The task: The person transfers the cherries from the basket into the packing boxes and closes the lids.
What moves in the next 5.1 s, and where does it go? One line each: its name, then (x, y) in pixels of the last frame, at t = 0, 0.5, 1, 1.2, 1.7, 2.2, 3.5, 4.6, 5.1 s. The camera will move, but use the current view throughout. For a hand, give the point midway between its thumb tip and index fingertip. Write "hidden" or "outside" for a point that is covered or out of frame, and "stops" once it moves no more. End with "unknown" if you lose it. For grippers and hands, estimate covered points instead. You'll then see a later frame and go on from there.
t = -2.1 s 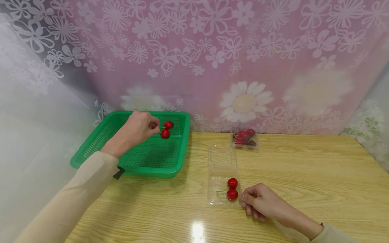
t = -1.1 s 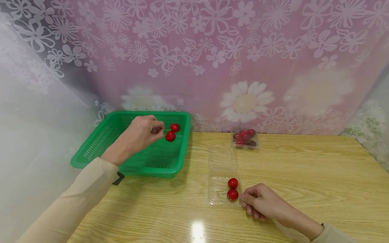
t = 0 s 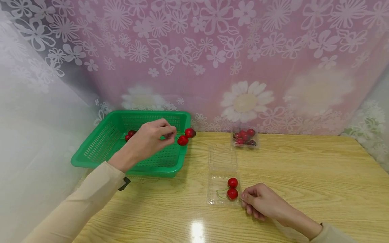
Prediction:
pair of red cherries: (186, 136) (200, 149) (209, 157) (214, 164) (217, 172) (219, 179) (223, 180) (219, 179) (219, 179)
left hand: (178, 137) (191, 148) (201, 159) (206, 164) (211, 171) (213, 177) (229, 195) (212, 161) (194, 129)

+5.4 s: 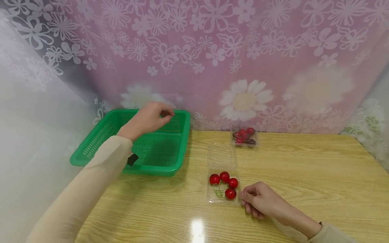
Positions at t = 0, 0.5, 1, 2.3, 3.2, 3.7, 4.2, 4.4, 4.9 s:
pair of red cherries: (130, 135) (130, 135) (130, 135) (132, 139) (132, 140) (134, 140) (136, 136) stops
left hand: (177, 118) (153, 116) (134, 131) (132, 137) (140, 134) (139, 131) (141, 126) (144, 125) (145, 124)

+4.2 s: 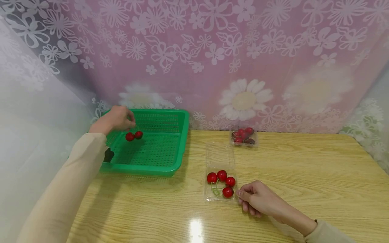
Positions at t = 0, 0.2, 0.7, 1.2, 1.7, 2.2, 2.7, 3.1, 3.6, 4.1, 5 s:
pair of red cherries: (134, 136) (136, 134) (136, 133) (138, 128) (146, 131) (162, 139) (184, 155) (194, 165) (199, 168) (208, 172) (217, 186)
left hand: (140, 126) (142, 125) (143, 124) (145, 120) (153, 122) (165, 131) (188, 144) (199, 153) (205, 157) (213, 163) (220, 175)

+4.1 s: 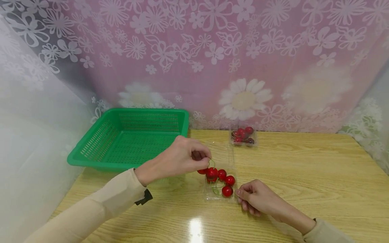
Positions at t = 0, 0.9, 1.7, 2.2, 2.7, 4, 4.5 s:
pair of red cherries: (208, 171) (216, 185) (216, 187) (216, 187) (221, 191) stops
clear plastic clamshell box: (220, 173) (220, 173) (220, 173) (220, 173) (222, 176) (226, 183) (227, 179)
left hand: (212, 162) (220, 174) (215, 175) (217, 173) (211, 195) (213, 209) (213, 210)
right hand: (240, 197) (241, 197) (240, 197) (240, 197) (243, 200) (244, 152) (244, 150)

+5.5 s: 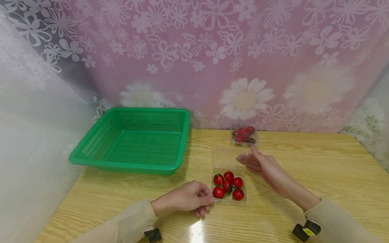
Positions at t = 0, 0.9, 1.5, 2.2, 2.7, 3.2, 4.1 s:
right hand: (247, 152) (245, 167) (244, 168) (254, 195) (252, 197) (252, 199) unknown

